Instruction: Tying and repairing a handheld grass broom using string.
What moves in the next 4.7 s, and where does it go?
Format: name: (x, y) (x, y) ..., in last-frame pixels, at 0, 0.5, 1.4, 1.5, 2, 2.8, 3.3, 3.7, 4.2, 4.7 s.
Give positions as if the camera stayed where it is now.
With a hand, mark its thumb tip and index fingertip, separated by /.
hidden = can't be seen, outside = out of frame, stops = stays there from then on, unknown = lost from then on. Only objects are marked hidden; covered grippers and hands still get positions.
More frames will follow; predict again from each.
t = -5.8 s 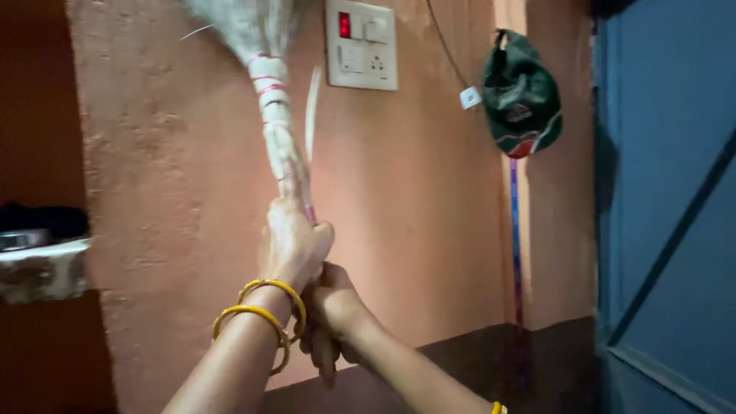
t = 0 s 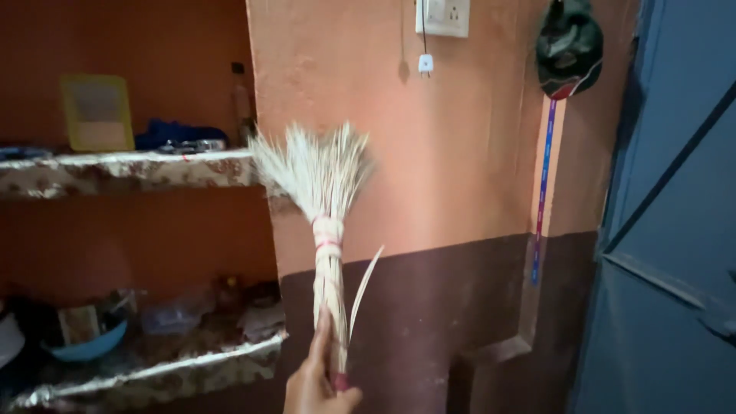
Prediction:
grass broom with pink string: (330, 274) (248, 46) outside outside outside outside outside outside outside outside
left hand: (345, 385)/(317, 309) (269, 183)/(236, 108) (98, 8)/outside outside outside outside outside outside outside outside
right hand: (326, 366)/(341, 345) (225, 233)/(224, 227) (56, 49)/(57, 52) (38, 28)/(42, 18) outside outside outside outside outside outside

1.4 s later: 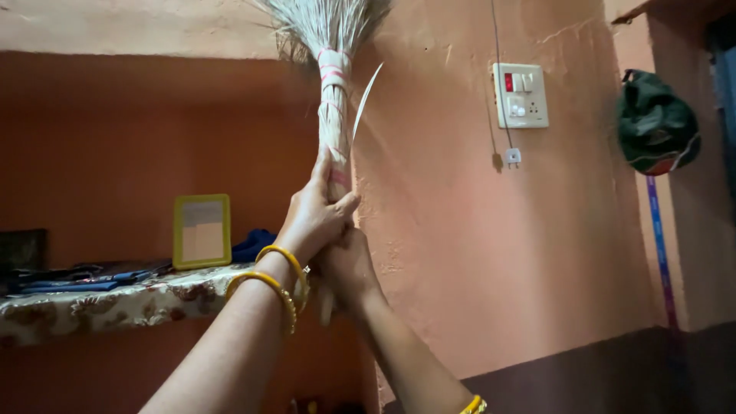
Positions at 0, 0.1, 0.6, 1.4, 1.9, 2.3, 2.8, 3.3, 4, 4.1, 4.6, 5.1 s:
grass broom with pink string: (333, 112) (320, 96) (193, 81) outside outside outside outside outside outside outside outside outside
left hand: (355, 198)/(320, 143) (342, 186)/(306, 130) (242, 153)/(191, 112) (67, 137)/(11, 92) (17, 135)/outside (11, 138)/outside (6, 137)/outside outside outside outside outside outside
right hand: (316, 237)/(310, 238) (302, 221)/(300, 211) (217, 201)/(218, 200) (31, 178)/(35, 186) outside outside outside outside outside outside outside outside

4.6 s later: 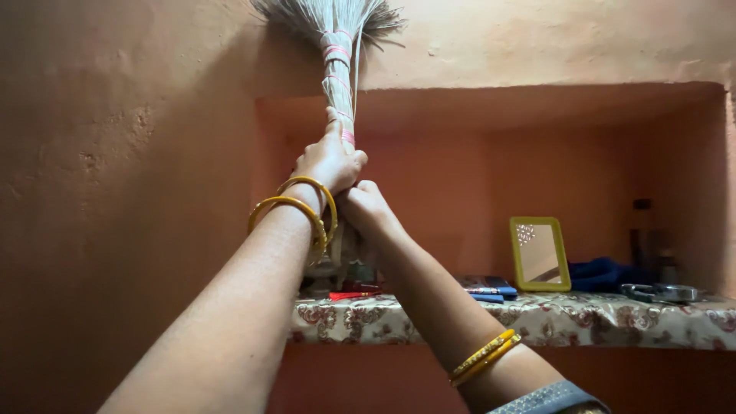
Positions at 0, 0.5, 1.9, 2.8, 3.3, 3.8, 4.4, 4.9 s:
grass broom with pink string: (338, 86) (337, 87) (283, 81) (248, 79) (251, 74) (262, 82) (270, 81) (249, 63)
left hand: (363, 160)/(325, 103) (359, 161)/(323, 105) (299, 161)/(273, 107) (283, 155)/(245, 108) (287, 152)/(249, 98) (284, 165)/(252, 103) (286, 162)/(257, 103) (265, 132)/(241, 85)
right hand: (327, 191)/(323, 203) (323, 195)/(318, 204) (272, 194)/(267, 207) (255, 192)/(254, 200) (263, 185)/(260, 188) (259, 196)/(253, 201) (267, 194)/(261, 197) (235, 163)/(228, 173)

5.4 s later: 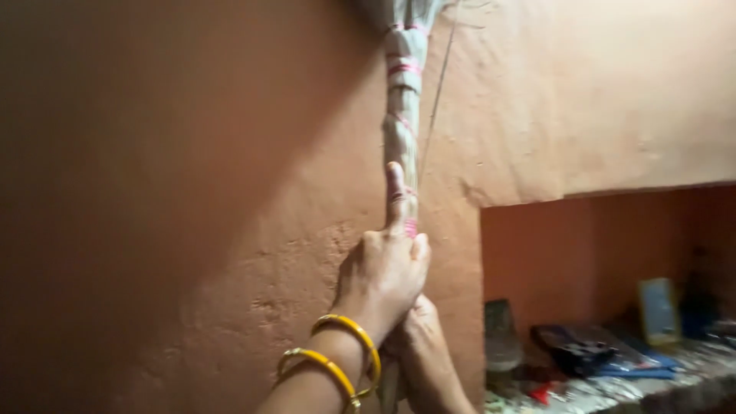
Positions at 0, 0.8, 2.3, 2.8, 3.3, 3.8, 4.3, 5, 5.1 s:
grass broom with pink string: (401, 129) (444, 73) (466, 24) (201, 98) (301, 108) (402, 159) (171, 235) (390, 313) (415, 328)
left hand: (425, 238)/(397, 179) (504, 190)/(436, 125) (492, 148)/(453, 98) (295, 168)/(227, 141) (370, 228)/(312, 180) (417, 318)/(389, 239) (278, 347)/(215, 292) outside/(381, 409) outside
right hand: (395, 294)/(381, 306) (459, 215)/(443, 239) (469, 174)/(456, 196) (283, 186)/(300, 208) (370, 250)/(365, 260) (391, 344)/(400, 315) (258, 389)/(292, 400) outside outside

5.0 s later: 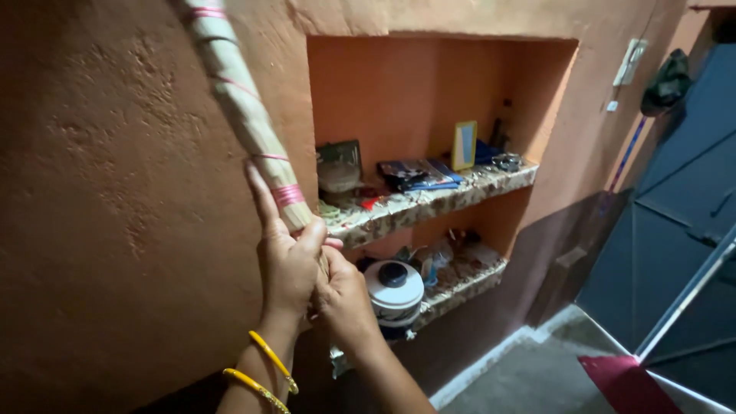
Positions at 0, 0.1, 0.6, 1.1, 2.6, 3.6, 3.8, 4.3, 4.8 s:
grass broom with pink string: (236, 90) (261, 102) (22, 190) (27, 313) (92, 236) (228, 382) (199, 281) (153, 333) (167, 334)
left hand: (312, 221)/(238, 167) (320, 240)/(256, 179) (175, 306)/(69, 257) (195, 342)/(68, 354) (218, 297)/(108, 291) outside (279, 320)/(191, 312) (245, 340)/(176, 359) (263, 346)/(184, 360)
right hand: (302, 260)/(298, 262) (305, 277)/(300, 266) (168, 368)/(196, 354) (212, 401)/(244, 389) (240, 371)/(251, 361) outside (291, 386)/(304, 386) (272, 387)/(292, 383) (287, 395)/(307, 395)

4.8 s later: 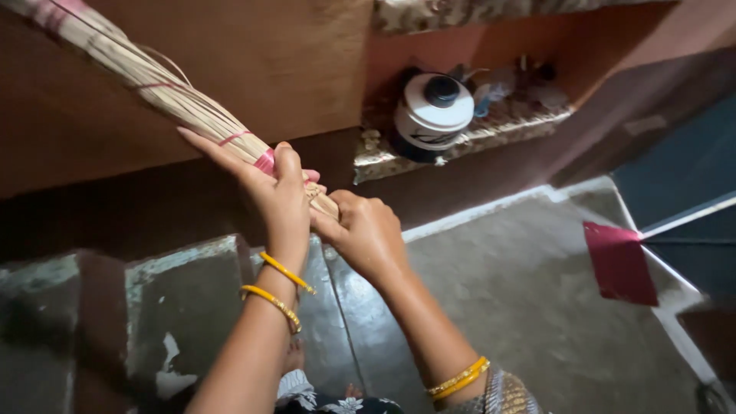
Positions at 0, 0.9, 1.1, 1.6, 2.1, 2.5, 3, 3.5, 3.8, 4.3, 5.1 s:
grass broom with pink string: (155, 86) (106, 57) (58, 103) (170, 2) outside (13, 92) outside outside outside outside outside
left hand: (286, 147)/(183, 131) (235, 159)/(116, 120) (202, 161)/(81, 148) (253, 137)/(156, 64) (167, 137)/(52, 63) (60, 91)/(63, 91) (129, 53)/outside (81, 48)/outside (21, 55)/outside (96, 59)/outside outside
right hand: (307, 213)/(331, 220) (245, 233)/(264, 234) (237, 230)/(268, 229) (263, 193)/(275, 212) (163, 204)/(176, 217) (88, 188)/(143, 188) (135, 128)/(154, 145) (74, 123)/(97, 147) (41, 139)/(93, 150) (131, 140)/(162, 148) (34, 143)/(70, 164)

